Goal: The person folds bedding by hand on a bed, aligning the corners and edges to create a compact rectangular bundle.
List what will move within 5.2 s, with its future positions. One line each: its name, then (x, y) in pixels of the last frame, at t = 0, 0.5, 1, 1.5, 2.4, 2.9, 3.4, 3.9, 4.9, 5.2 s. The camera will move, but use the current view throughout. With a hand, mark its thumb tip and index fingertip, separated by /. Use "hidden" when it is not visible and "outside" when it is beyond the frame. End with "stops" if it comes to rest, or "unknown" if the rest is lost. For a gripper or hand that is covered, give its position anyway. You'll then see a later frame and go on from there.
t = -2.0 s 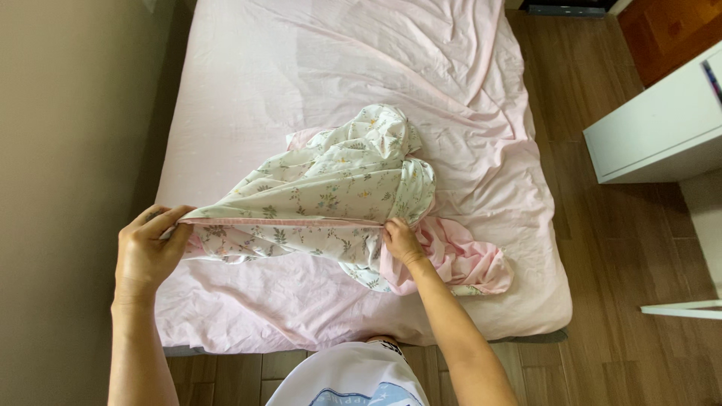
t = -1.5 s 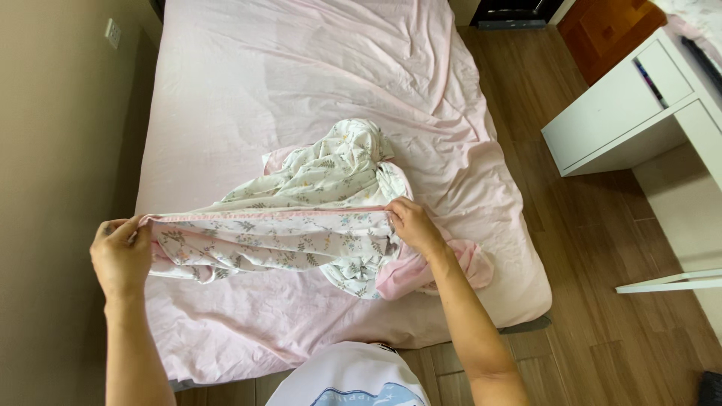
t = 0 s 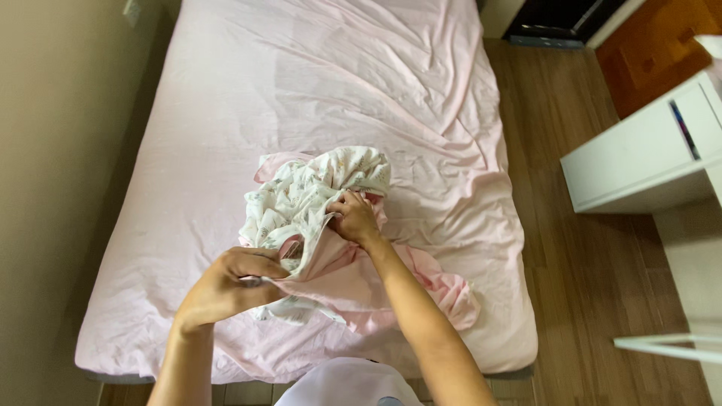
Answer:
white floral and pink duvet cover: (327, 237) (346, 203) (338, 216) (337, 230) (352, 237) (345, 240) (341, 240) (333, 235) (325, 245) (329, 245)
left hand: (280, 295)/(288, 284) (251, 231)/(248, 214) (189, 179)/(188, 166) (213, 171)/(208, 161) (282, 192)/(278, 181) (252, 187)/(247, 177) (226, 187)/(222, 177) (220, 193)/(218, 181) (207, 199)/(206, 189) (218, 211)/(198, 176)
right hand: (330, 217)/(328, 211) outside (453, 159)/(455, 148) (382, 231)/(393, 209) (301, 252)/(311, 245) (333, 264)/(341, 262) (347, 254)/(349, 252) (334, 244)/(337, 233) (403, 226)/(404, 218) (386, 225)/(394, 213)

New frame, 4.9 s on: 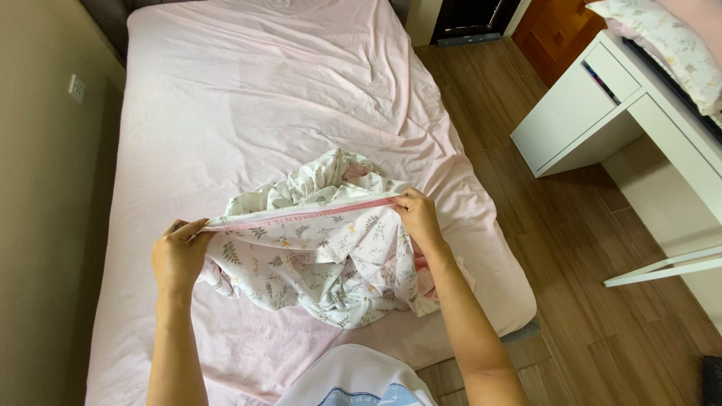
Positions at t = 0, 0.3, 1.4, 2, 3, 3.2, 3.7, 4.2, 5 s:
white floral and pink duvet cover: (327, 242) (331, 241) (352, 232) (342, 242) (345, 249) (346, 251) (347, 258) (326, 262) (347, 248)
left hand: (208, 230)/(205, 221) (221, 238)/(195, 211) (322, 205)/(326, 196) (267, 207)/(272, 196) (279, 206)/(285, 196) (274, 210)/(282, 200) (236, 220)/(245, 210) (248, 241)/(230, 209) (330, 207)/(329, 197)
right hand: (392, 206)/(391, 198) (377, 209)/(381, 196) (361, 246)/(368, 235) (375, 255)/(369, 249) (372, 293)/(370, 278) (369, 291)/(372, 285) (443, 224)/(444, 220) (399, 219)/(396, 213) (393, 239)/(395, 228)

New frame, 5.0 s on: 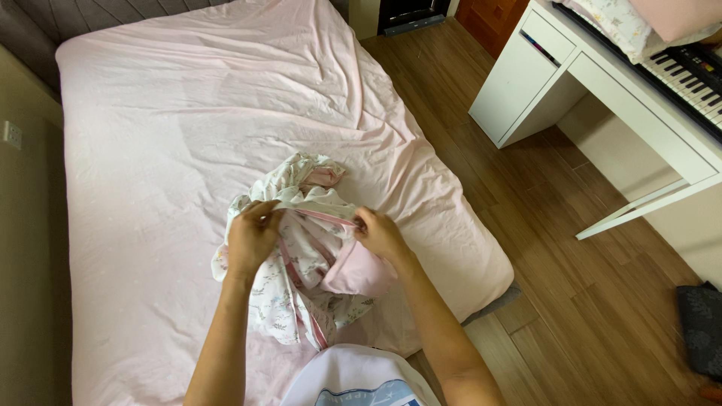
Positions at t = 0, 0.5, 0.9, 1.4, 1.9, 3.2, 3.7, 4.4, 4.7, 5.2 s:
white floral and pink duvet cover: (310, 248) (308, 244) (305, 249) (319, 247) (313, 261) (293, 265) (290, 261) (302, 260) (291, 268) (250, 275)
left hand: (283, 210)/(280, 201) (270, 193)/(268, 188) (263, 196)/(261, 191) (277, 203)/(275, 197) (291, 197)/(289, 189) (193, 214)/(192, 208) (167, 232)/(165, 228) (303, 232)/(277, 186) (295, 244)/(289, 244) (161, 279)/(167, 269)
right hand: (357, 232)/(357, 220) (360, 248)/(357, 243) (353, 259)/(357, 247) (446, 159)/(448, 151) (339, 295)/(334, 290) (398, 227)/(394, 221) (387, 209)/(380, 200) (312, 211)/(313, 203) (292, 233)/(298, 219) (245, 258)/(235, 252)

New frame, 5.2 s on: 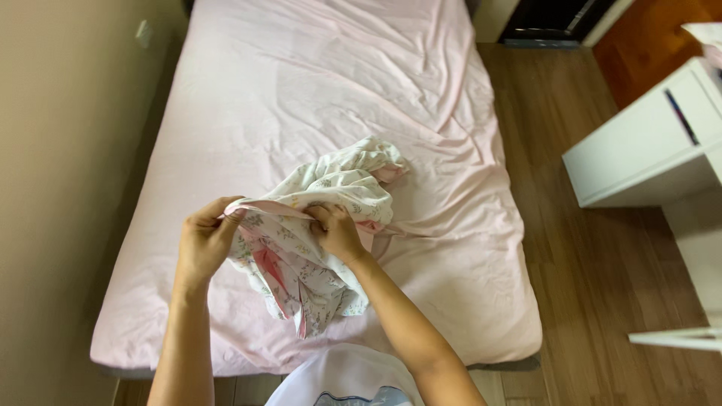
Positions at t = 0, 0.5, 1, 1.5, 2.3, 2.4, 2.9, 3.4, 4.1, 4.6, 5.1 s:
white floral and pink duvet cover: (314, 237) (259, 242) (278, 217) (302, 221) (263, 257) (256, 258) (303, 242) (306, 234) (294, 228) (317, 225) (332, 242)
left hand: (244, 209)/(252, 202) (90, 251)/(100, 243) (138, 208)/(148, 210) (130, 174)/(139, 177) (4, 306)/(3, 309) outside (260, 203)/(244, 165) (267, 171)/(271, 156) (106, 161)/(114, 152) (128, 120)/(134, 128) (242, 158)/(246, 150)
right hand: (313, 219)/(307, 210) (319, 229)/(317, 221) (433, 95)/(434, 87) (371, 263)/(360, 254) (345, 183)/(345, 175) (352, 173)/(356, 169) (299, 181)/(313, 178) (358, 158)/(358, 144) (476, 174)/(483, 167) (558, 189)/(563, 180) (495, 225)/(525, 216)

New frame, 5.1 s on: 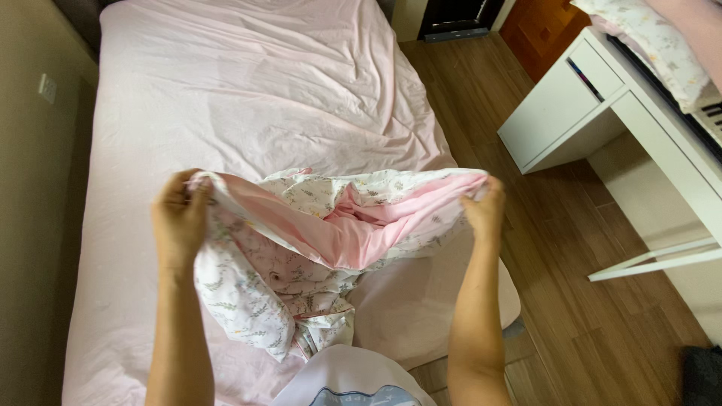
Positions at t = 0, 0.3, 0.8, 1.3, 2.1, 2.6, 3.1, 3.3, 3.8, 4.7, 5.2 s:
white floral and pink duvet cover: (316, 248) (319, 263) (319, 282) (332, 313) (406, 377) (401, 381) (393, 379) (380, 397) (333, 382) (289, 325) (310, 291)
left hand: (208, 186)/(209, 177) (310, 215)/(310, 206) (303, 260)/(299, 240) (279, 290)/(278, 283) outside outside (278, 377)/(287, 367) (101, 388)/(126, 386) outside/(68, 352) (145, 254)/(236, 254) (239, 230)/(205, 206)
right hand: (460, 196)/(484, 181) (342, 250)/(348, 196) (364, 247)/(362, 230) (467, 288)/(471, 278) outside outside (513, 404)/(508, 384) (588, 368)/(589, 360) (491, 347)/(488, 336) (249, 281)/(253, 243) (252, 226)/(251, 216)

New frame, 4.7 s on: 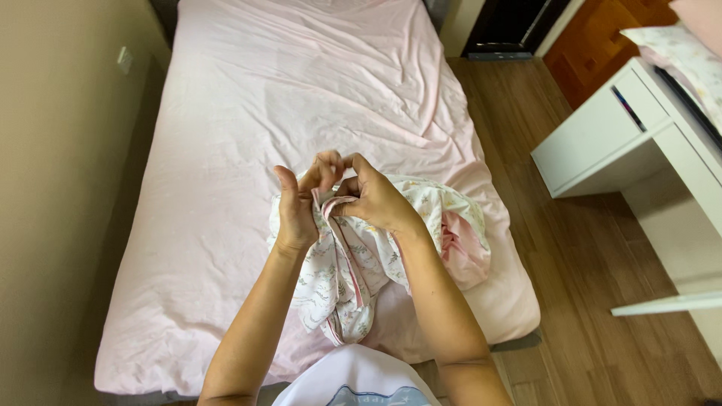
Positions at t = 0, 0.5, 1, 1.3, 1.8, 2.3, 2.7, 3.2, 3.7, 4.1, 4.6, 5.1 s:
white floral and pink duvet cover: (361, 248) (373, 231) (373, 226) (363, 222) (359, 205) (370, 202) (367, 200) (369, 202) (381, 193) (383, 193) (382, 202) (385, 206)
left hand: (270, 168)/(328, 185) (328, 169)/(298, 151) (334, 187)/(312, 166) (330, 212)/(302, 201) (324, 216)/(304, 208) (308, 238)/(308, 225) (360, 247)/(347, 241) (345, 254)/(341, 256) (335, 255)/(322, 242) (352, 251)/(342, 240) (332, 264)/(321, 254) (348, 278)/(339, 273)
right hand: (330, 212)/(336, 182) (331, 174)/(332, 165) (329, 176)/(318, 172) (307, 155)/(300, 149) (311, 119)/(308, 114) (335, 93)/(333, 85) (327, 99)/(326, 95) (335, 91)/(334, 85) (366, 63)/(366, 60) (368, 65)/(368, 63) (370, 82)/(369, 79) (400, 87)/(400, 85)

